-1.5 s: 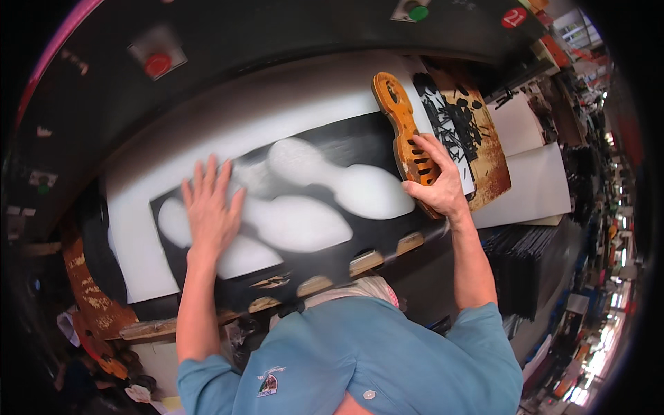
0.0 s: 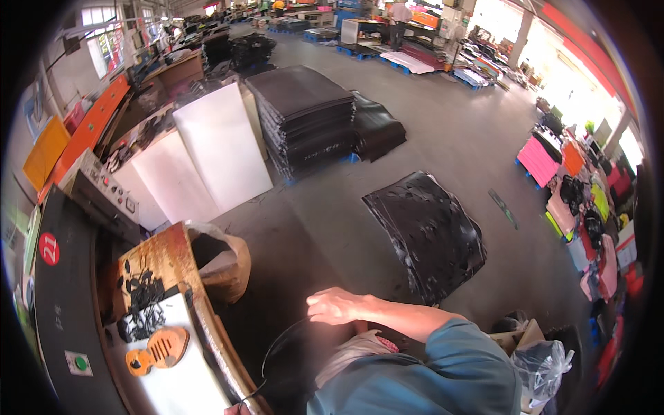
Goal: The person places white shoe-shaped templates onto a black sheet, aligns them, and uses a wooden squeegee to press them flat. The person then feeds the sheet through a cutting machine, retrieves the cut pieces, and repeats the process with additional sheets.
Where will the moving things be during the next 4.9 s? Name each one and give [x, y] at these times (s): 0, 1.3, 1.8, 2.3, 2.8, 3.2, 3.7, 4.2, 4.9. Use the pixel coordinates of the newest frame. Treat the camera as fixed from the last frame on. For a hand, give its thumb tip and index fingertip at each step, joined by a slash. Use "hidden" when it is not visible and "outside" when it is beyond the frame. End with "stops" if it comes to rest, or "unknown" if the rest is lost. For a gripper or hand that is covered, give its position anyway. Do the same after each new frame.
black rubber sheet with cutouts: [285, 363] hidden [390, 149] [445, 242] [419, 225] stops
left hand: [243, 404]/[243, 402] [306, 195]/[305, 198] [366, 95]/[356, 97] [458, 225]/[454, 225] [401, 194]/[399, 196] [343, 144]/[341, 147] [286, 109]/[279, 106] [280, 98]/[270, 94] [282, 99]/[271, 94]
right hand: [313, 321]/[319, 317] [433, 146]/[440, 149] [479, 95]/[480, 90] [525, 216]/[525, 217] [428, 236]/[427, 238] [388, 167]/[389, 169] [328, 96]/[328, 95] [291, 77]/[293, 72] [280, 72]/[285, 70]

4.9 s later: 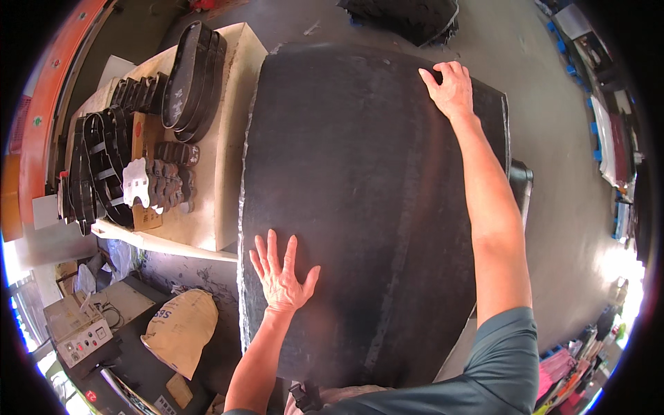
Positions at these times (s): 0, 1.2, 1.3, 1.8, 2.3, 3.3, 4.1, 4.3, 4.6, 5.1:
black rubber sheet: [363, 207] [298, 357] [290, 371] outside outside outside outside outside outside [170, 412]
left hand: [315, 268]/[293, 235] [329, 394]/[321, 380] [325, 407]/[318, 395] outside outside outside outside outside outside outside
right hand: [419, 71]/[437, 71] outside outside outside unknown

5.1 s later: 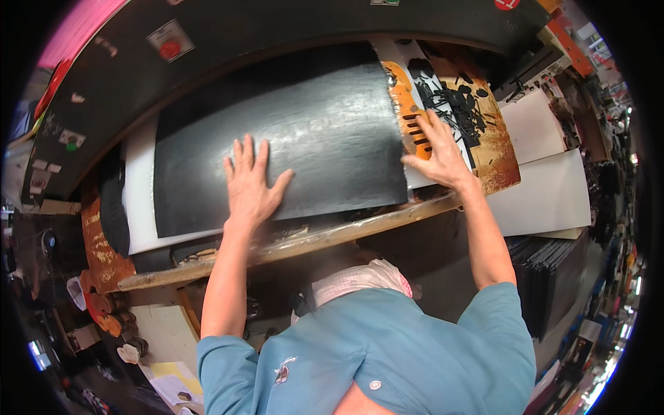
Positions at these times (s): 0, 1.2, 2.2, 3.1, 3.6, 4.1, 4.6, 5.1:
orange wooden sole-shaped cutting die: [409, 112] [397, 108] [214, 143] [196, 163] [194, 190] [204, 204] [214, 217] [224, 229]
black rubber sheet: [280, 145] [297, 153] stops
sliding wooden press table with white cutting board: [296, 161] [296, 161] [296, 161] [296, 161] [285, 195] [280, 206] [263, 219] [228, 307]
left hand: [286, 174]/[265, 140] [323, 165]/[303, 133] [194, 203]/[180, 180] [189, 223]/[184, 205] [237, 241]/[236, 245] [236, 227]/[231, 236] [240, 231]/[236, 239] [216, 283]/[210, 268]
right hand: [408, 160]/[421, 115] [398, 161]/[405, 119] [230, 196]/[223, 153] [205, 184]/[207, 148] [434, 59]/[427, 69] [350, 192]/[358, 197] [357, 194]/[361, 196] [236, 269]/[234, 229]

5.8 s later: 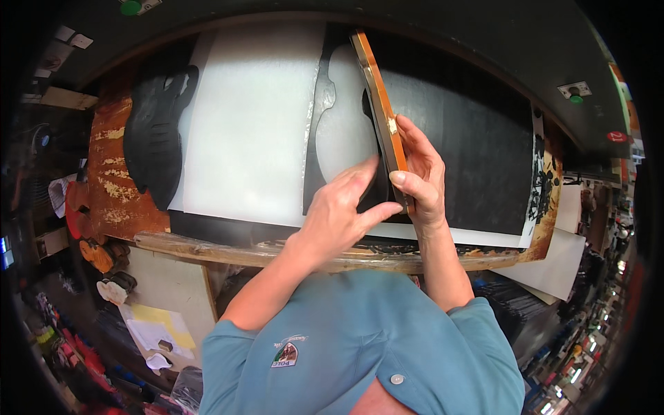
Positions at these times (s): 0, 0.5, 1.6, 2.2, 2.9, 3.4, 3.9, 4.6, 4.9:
orange wooden sole-shaped cutting die: [382, 114] [401, 118] [403, 140] hidden hidden [388, 203] [389, 255] [420, 268] [432, 253]
sliding wooden press table with white cutting board: [332, 150] [332, 150] [387, 176] [393, 211] [387, 193] [360, 225] [345, 246] stops
black slotted rubber sole: [370, 119] [180, 126] [168, 269] [168, 269] [168, 269] [168, 269] [168, 269] [168, 269] hidden
black slotted rubber sole: hidden hidden hidden hidden hidden hidden hidden [270, 252] [164, 248]
left hand: [382, 201]/[374, 163] [174, 168]/[183, 164] [346, 238]/[341, 243] [370, 232]/[364, 231] [376, 217]/[367, 218] [363, 272]/[364, 267] [347, 269]/[351, 256] [249, 270]/[248, 260] [155, 269]/[138, 263]
right hand: [396, 176]/[394, 118] [433, 173]/[412, 118] [399, 166]/[422, 130] [499, 215]/[493, 219] [462, 210]/[462, 213] [422, 245]/[438, 224] [377, 292]/[398, 242] [423, 304]/[427, 251] [409, 289]/[433, 254]

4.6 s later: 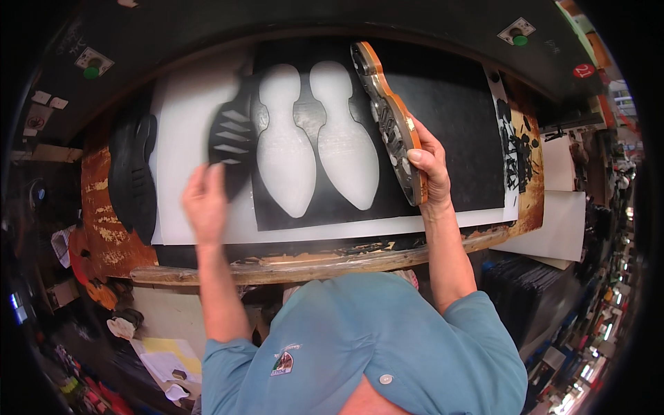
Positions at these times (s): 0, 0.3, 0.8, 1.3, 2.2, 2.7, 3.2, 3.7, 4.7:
orange wooden sole-shaped cutting die: [390, 122] [404, 120] [398, 128] [391, 157] [391, 157] [391, 157] [384, 204] [417, 262] [438, 245]
sliding wooden press table with white cutting board: [322, 161] [322, 161] [326, 175] [349, 196] [372, 225] [379, 230] [368, 309] stops
black slotted rubber sole: [232, 135] [139, 169] [136, 205] [136, 205] [136, 205] [136, 205] [136, 205] [136, 205] hidden
left hand: [214, 167]/[214, 164] [127, 193]/[113, 190] [305, 245]/[308, 239] [320, 250]/[321, 254] [364, 235]/[356, 238] [365, 245]/[357, 249] [369, 259]/[371, 243] [392, 295]/[384, 273] [157, 299]/[141, 296]
right hand: [408, 157]/[395, 114] [393, 169]/[407, 124] [393, 182]/[407, 137] [435, 166]/[446, 146] [440, 206]/[443, 209] [442, 220]/[442, 223] [381, 259]/[401, 217] [424, 307]/[424, 257] [426, 279]/[438, 246]

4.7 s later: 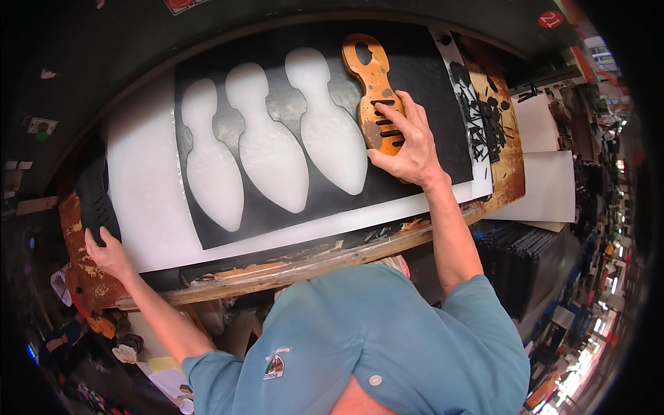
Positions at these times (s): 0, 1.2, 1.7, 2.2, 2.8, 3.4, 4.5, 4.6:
orange wooden sole-shaped cutting die: [378, 102] [398, 174] hidden hidden [377, 149] [402, 117] [426, 113] [426, 112]
sliding wooden press table with white cutting board: [296, 161] [332, 220] [335, 223] [340, 214] [312, 191] [319, 163] stops
black slotted rubber sole: [99, 202] hidden hidden hidden [105, 220] [105, 220] hidden hidden
left hand: [100, 227]/[88, 226] [298, 251]/[296, 250] [292, 239]/[285, 242] [291, 242]/[283, 246] [317, 237]/[316, 234] [371, 153]/[353, 125] [132, 204]/[119, 201] [139, 200]/[125, 195]
right hand: [377, 152]/[379, 108] [491, 124]/[488, 128] [417, 202]/[421, 207] [417, 207]/[417, 206] [380, 177]/[395, 143] [415, 148]/[404, 107] [413, 153]/[423, 115] [413, 154]/[425, 115]

